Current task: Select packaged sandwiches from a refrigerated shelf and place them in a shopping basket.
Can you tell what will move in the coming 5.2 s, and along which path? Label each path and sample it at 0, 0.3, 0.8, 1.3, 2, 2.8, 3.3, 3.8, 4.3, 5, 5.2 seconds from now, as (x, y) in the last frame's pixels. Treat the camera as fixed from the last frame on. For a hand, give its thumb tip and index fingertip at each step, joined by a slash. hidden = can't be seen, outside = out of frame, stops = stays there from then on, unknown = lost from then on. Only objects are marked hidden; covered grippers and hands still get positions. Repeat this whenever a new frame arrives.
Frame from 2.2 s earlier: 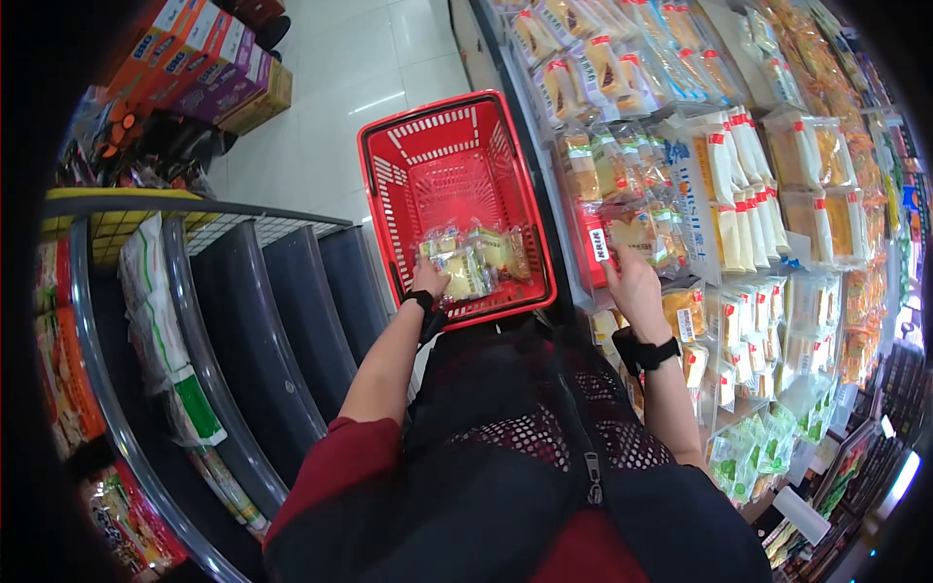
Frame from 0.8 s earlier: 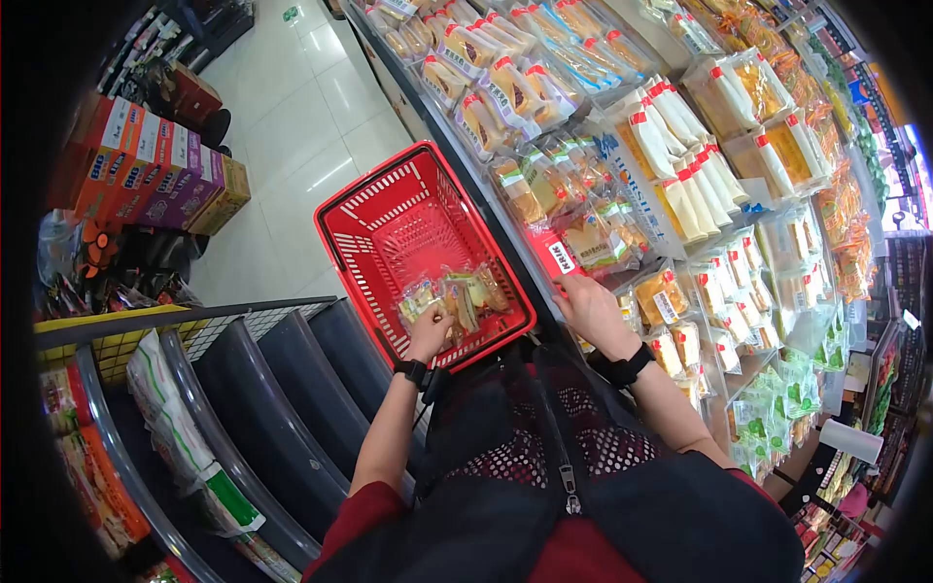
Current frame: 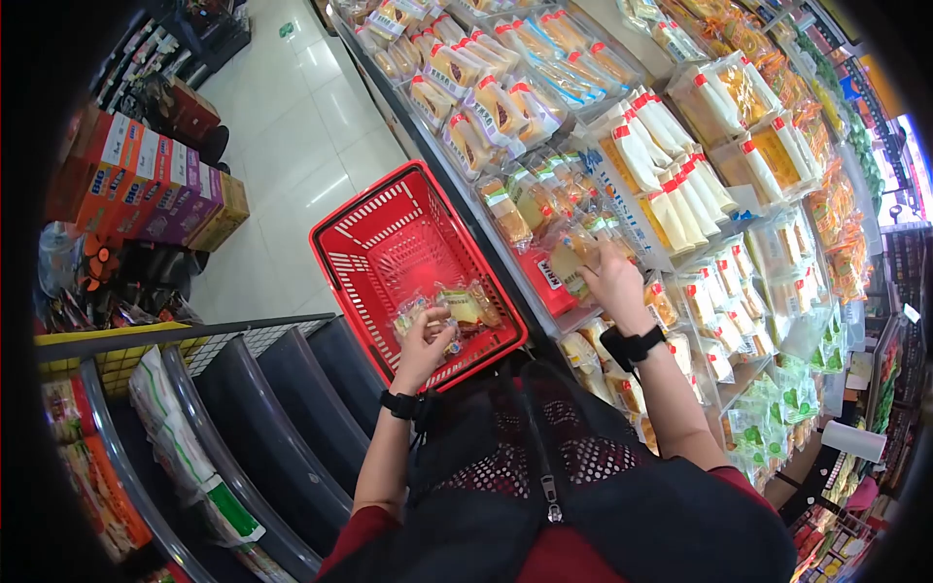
packaged sandwich with green label: (423, 316) (423, 316) (423, 316) (418, 334) (427, 335) (495, 318) (552, 267) (545, 270) stops
left hand: (449, 329)/(444, 312) (446, 344)/(439, 329) (430, 343)/(423, 335) (428, 346)/(396, 333) (422, 342)/(409, 347) (477, 331)/(464, 284) (442, 336)/(430, 310) (443, 341)/(431, 321) (444, 345)/(432, 327) (443, 334)/(431, 326) (446, 320)/(432, 313)
right hand: (582, 270)/(598, 252) (564, 264)/(581, 242) (545, 288)/(548, 287) (546, 301)/(539, 288) (539, 322)/(533, 310) (531, 331)/(536, 302) (560, 277)/(576, 264) (555, 285)/(557, 258) (490, 258)/(478, 235) (512, 234)/(501, 218) (503, 222)/(490, 205)

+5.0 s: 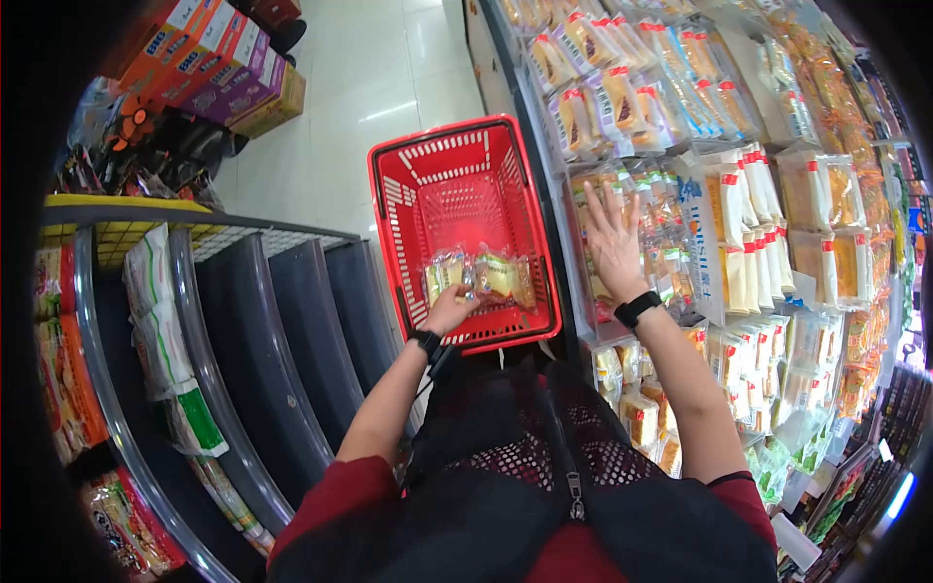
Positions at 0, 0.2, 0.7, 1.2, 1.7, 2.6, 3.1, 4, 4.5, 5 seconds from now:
packaged sandwich with green label: (503, 277) (503, 277) (513, 274) (495, 267) (581, 329) (634, 312) (627, 291) (623, 279) (616, 284) (624, 287)
left hand: (477, 300)/(466, 287) (484, 286)/(470, 274) (533, 277)/(521, 250) (477, 270)/(471, 268) (539, 303)/(542, 288) (569, 321)/(564, 270) (598, 307)/(594, 272) (613, 301)/(642, 274) (599, 303)/(622, 280) (602, 302)/(621, 295)
right hand: (593, 232)/(588, 212) (588, 217)/(581, 195) (593, 217)/(587, 194) (590, 225)/(584, 206) (599, 335)/(597, 302) (649, 326)/(669, 291) (640, 327)/(659, 297) (648, 304)/(660, 298) (642, 310)/(645, 306) (637, 328)/(643, 326)

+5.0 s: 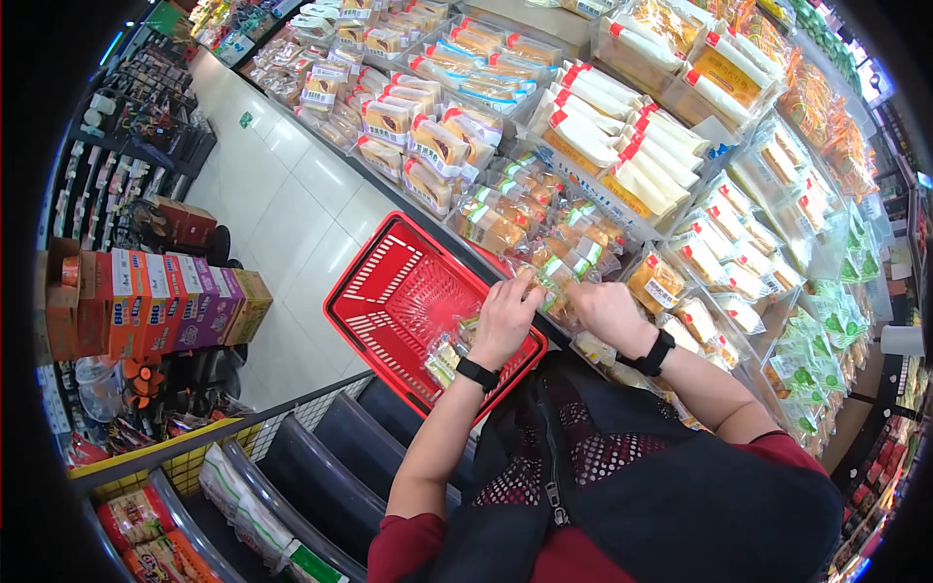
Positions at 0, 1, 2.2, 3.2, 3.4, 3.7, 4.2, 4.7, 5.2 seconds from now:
packaged sandwich with green label: (440, 366) (440, 366) (442, 356) (438, 300) (455, 240) (463, 236) (468, 235) (482, 228) (479, 239)
left hand: (530, 306)/(538, 290) (535, 310)/(542, 295) (463, 359)/(451, 368) (449, 316)/(433, 289) (455, 252)/(439, 226) (454, 246)/(440, 218) (451, 244)/(445, 218) (459, 240)/(456, 213) (462, 239)/(467, 213)
right hand: (576, 303)/(580, 297) (578, 295)/(591, 284) (564, 310)/(564, 303) (483, 302)/(476, 266) (490, 259)/(496, 234) (513, 232)/(521, 222) (517, 234)/(520, 235) (521, 234)/(527, 225) (512, 241)/(518, 230)

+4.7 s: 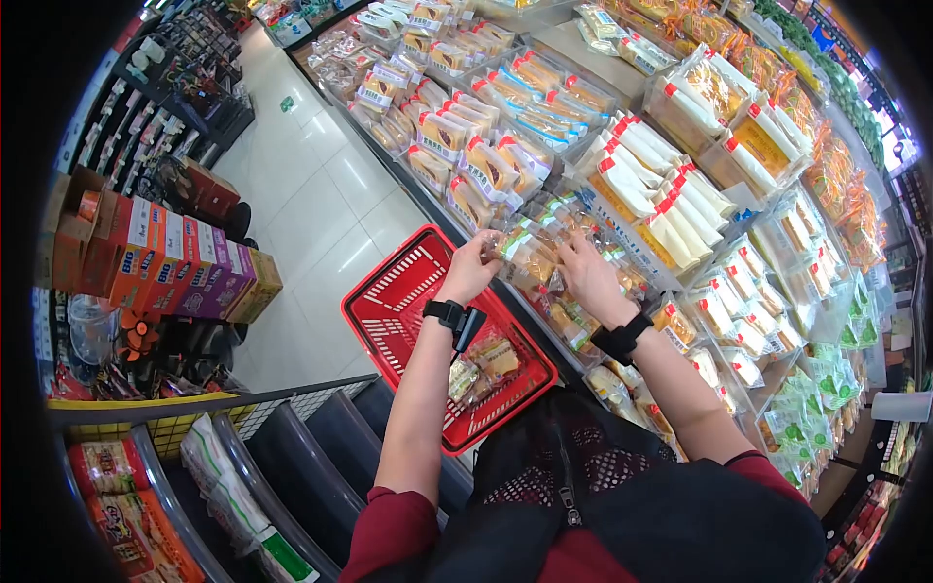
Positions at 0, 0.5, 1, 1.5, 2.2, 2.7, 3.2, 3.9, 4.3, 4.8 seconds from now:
left hand: (497, 262)/(498, 237) (499, 262)/(508, 239) (504, 256)/(492, 236) (502, 252)/(492, 245) (503, 245)/(488, 241) (506, 260)/(480, 234) (522, 274)/(494, 242) (520, 286)/(512, 261) (520, 283)/(514, 259) (459, 353)/(440, 340)
right hand: (558, 267)/(565, 260) (551, 272)/(557, 262) (518, 285)/(523, 250) (531, 272)/(537, 254) (542, 260)/(551, 255) (559, 253)/(567, 247) (565, 262)/(571, 259) (530, 272)/(537, 233) (519, 274)/(531, 230) (521, 278)/(529, 239)

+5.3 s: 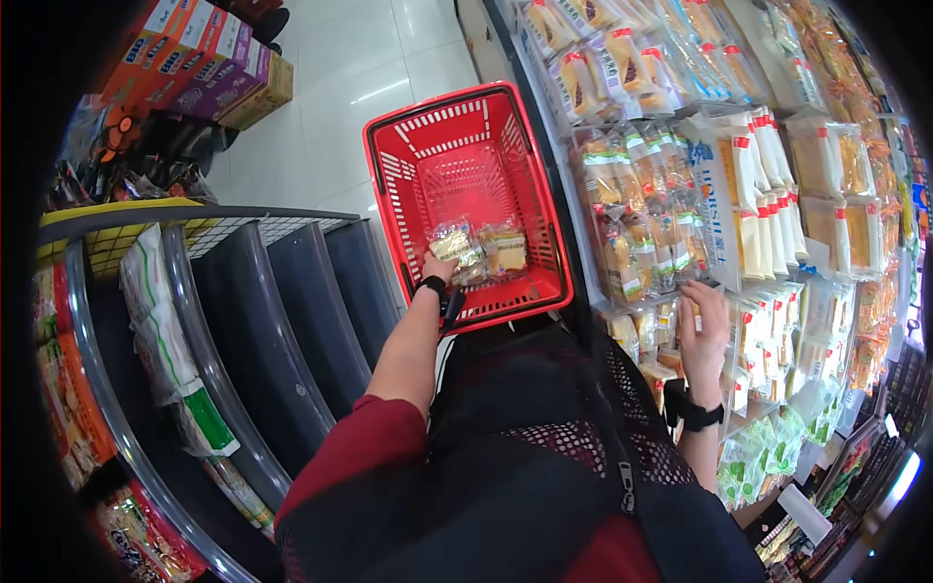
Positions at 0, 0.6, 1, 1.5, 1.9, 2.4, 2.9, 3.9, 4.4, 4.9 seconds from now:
packaged sandwich with green label: (452, 245) (461, 241) (473, 221) (700, 190) (699, 156) (696, 168) stops
left hand: (455, 260)/(434, 255) (464, 254)/(444, 254) (464, 245)/(462, 234) (527, 252)/(527, 223) (452, 276)/(453, 268) (448, 276)/(444, 270) (461, 266)/(438, 258) (503, 255)/(497, 255) (527, 243)/(511, 216) (499, 249)/(495, 241)
right hand: (685, 302)/(688, 290) (685, 320)/(684, 310) (614, 304)/(622, 277) (706, 221)/(731, 193) (701, 164)/(725, 151) (717, 165)/(740, 153) (701, 303)/(712, 281) (673, 307)/(679, 290) (687, 330)/(693, 315) (666, 322)/(671, 310)

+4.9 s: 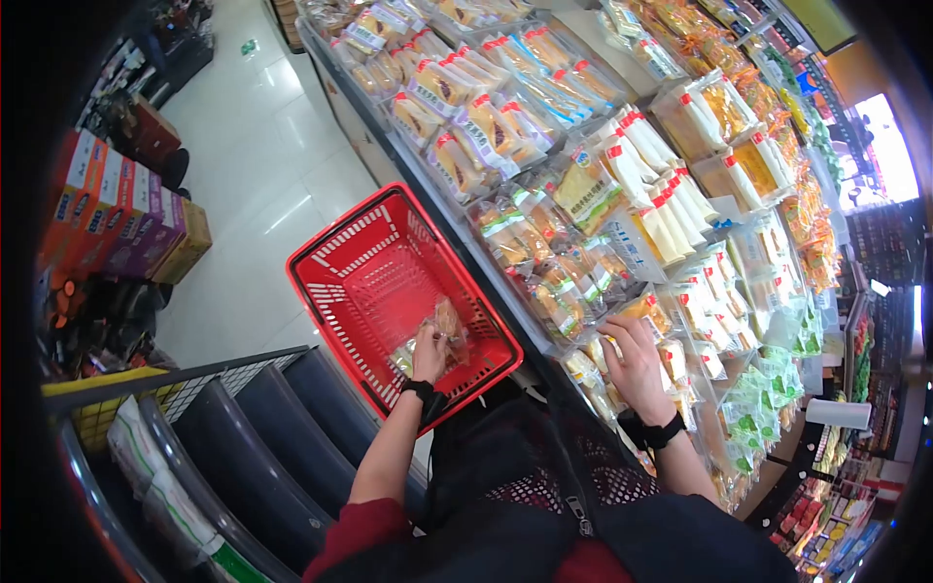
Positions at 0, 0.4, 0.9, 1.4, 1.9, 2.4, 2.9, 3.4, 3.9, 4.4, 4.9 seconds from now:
packaged sandwich with green label: (501, 238) (501, 238) (501, 238) (502, 241) (506, 231) (492, 340) (628, 268) (624, 246) stops
packaged sandwich with green label: (446, 329) (471, 352) (565, 193) stops
left hand: (442, 337)/(435, 331) (416, 378)/(416, 373) (420, 358)/(412, 337) (426, 365)/(421, 356) (433, 373)/(428, 364) (481, 349)/(470, 315) (501, 339)/(493, 305) (436, 363)/(436, 355) (416, 365)/(399, 359) (419, 362)/(400, 342) (423, 381)/(401, 368)
right hand: (605, 342)/(604, 330) (498, 360)/(486, 313) (576, 199)/(590, 173) (517, 255)/(521, 245) (525, 233)/(526, 230) (519, 375)/(526, 341) (643, 285)/(666, 239) (633, 257)/(647, 223) (634, 268)/(644, 239) (637, 327)/(635, 304) (574, 323)/(568, 307)

